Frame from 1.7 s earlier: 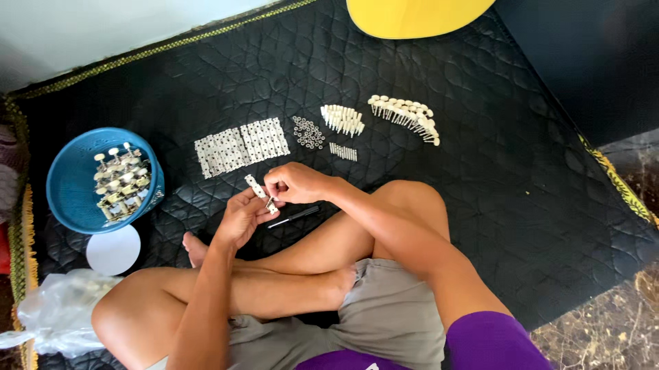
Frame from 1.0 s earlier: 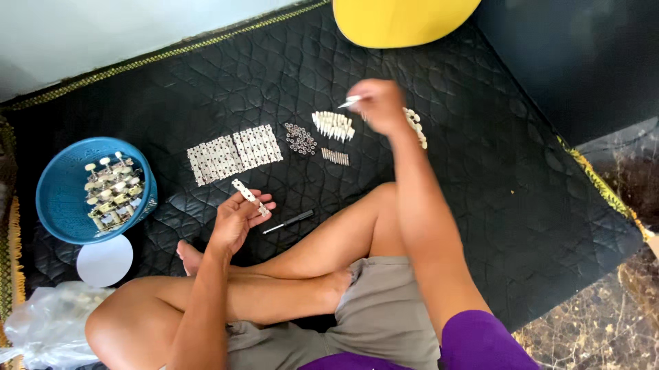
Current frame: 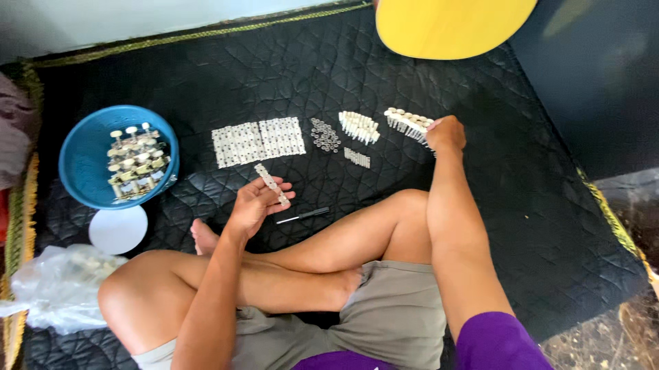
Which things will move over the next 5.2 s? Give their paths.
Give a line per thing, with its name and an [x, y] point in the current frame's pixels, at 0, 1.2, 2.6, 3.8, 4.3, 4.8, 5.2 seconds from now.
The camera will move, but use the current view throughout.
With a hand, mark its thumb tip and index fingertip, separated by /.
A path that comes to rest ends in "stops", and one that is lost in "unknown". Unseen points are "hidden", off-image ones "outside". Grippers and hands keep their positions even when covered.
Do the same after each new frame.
perforated metal tuner base plate: [272, 185] [264, 182] [212, 157] [213, 150] [217, 154] stops
left hand: [281, 190]/[281, 181] [272, 192]/[274, 180] [281, 199]/[278, 206] [293, 191]/[282, 201] [291, 193]/[287, 200] [275, 187]/[271, 196] [283, 180]/[276, 189]
right hand: [431, 134]/[426, 130] [274, 205]/[277, 201] [216, 180]/[212, 173] [215, 172]/[213, 163] [178, 125]/[177, 124] [165, 129]/[144, 127] [154, 124]/[147, 123]

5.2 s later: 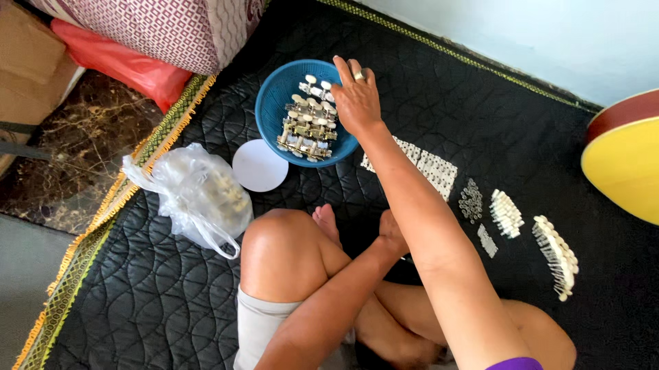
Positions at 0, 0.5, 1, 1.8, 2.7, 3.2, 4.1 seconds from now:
assembled three-peg guitar tuner: [321, 94] [415, 182] [423, 231] [421, 241] [421, 241] [420, 243] [413, 242]
left hand: [412, 219]/[401, 224] [406, 206]/[407, 207] [425, 229]/[427, 217] [428, 235]/[431, 236] [429, 237]/[435, 236] [426, 237]/[431, 234] [420, 236]/[427, 226]
right hand: [337, 93]/[332, 88] [413, 204]/[419, 191] [417, 257]/[427, 249] [438, 236]/[439, 228] [438, 231]/[430, 238] [436, 237]/[433, 239] [429, 238]/[427, 236]

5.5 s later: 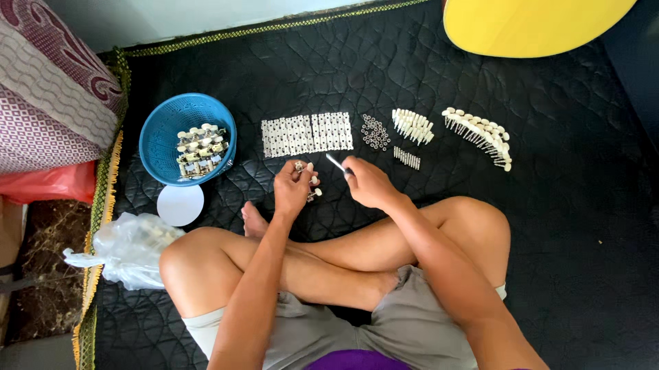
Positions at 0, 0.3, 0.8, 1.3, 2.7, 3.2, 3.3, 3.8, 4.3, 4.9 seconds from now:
assembled three-peg guitar tuner: [307, 181] [310, 179] [310, 177] [310, 175] [312, 180] [315, 182] [316, 181] [316, 180] [316, 180] [319, 186]
small black-handled screwdriver: [344, 170] [333, 176] [332, 179] [330, 178] [333, 180] [334, 178] [335, 180] stops
left hand: [309, 165]/[309, 166] [310, 167]/[311, 161] [312, 170]/[314, 159] [311, 168]/[313, 160] [315, 177]/[317, 168] [315, 175]/[316, 167] [317, 179]/[317, 169] [316, 180]/[316, 168] [318, 182]/[316, 171] [317, 184]/[318, 175]
right hand: [348, 176]/[343, 170] [335, 179]/[326, 172] [334, 179]/[323, 174] [336, 176]/[324, 174] [333, 183]/[325, 175] [333, 180]/[330, 174] [336, 178]/[341, 182] [339, 177]/[337, 183] [339, 181]/[340, 183] [337, 183]/[333, 182]

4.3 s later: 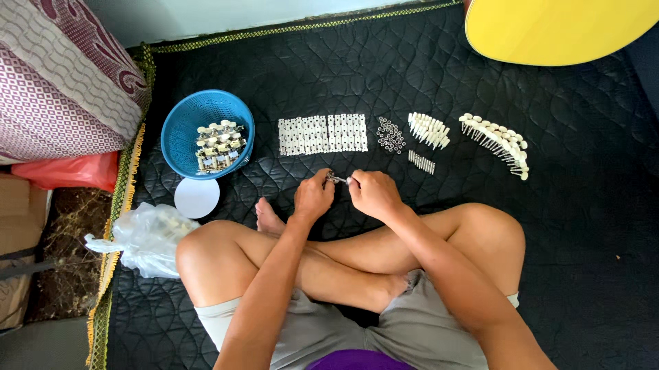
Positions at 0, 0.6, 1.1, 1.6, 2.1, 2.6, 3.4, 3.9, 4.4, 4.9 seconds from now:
right hand: [352, 183]/[353, 185] [350, 185]/[346, 183] [352, 189]/[346, 184] [346, 188]/[343, 180] [345, 184]/[341, 178] [347, 185]/[342, 179] [350, 189]/[343, 184] stops

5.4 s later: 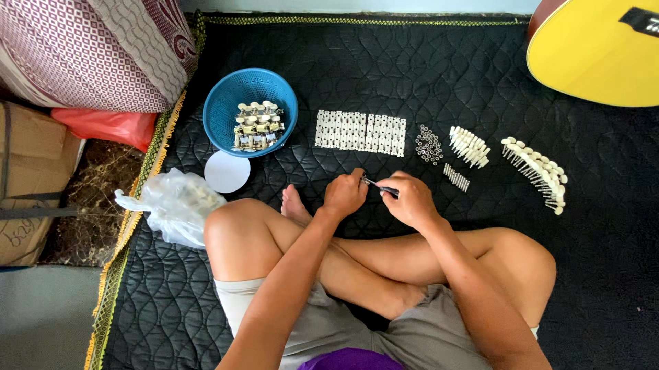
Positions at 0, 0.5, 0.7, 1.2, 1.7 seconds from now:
small black-handled screwdriver: [383, 188] [384, 189] [384, 188] [387, 187] [381, 215]
right hand: [384, 193]/[377, 186] [385, 195]/[378, 187] [387, 191]/[378, 186] [391, 195]/[383, 187] [381, 213]/[379, 206]

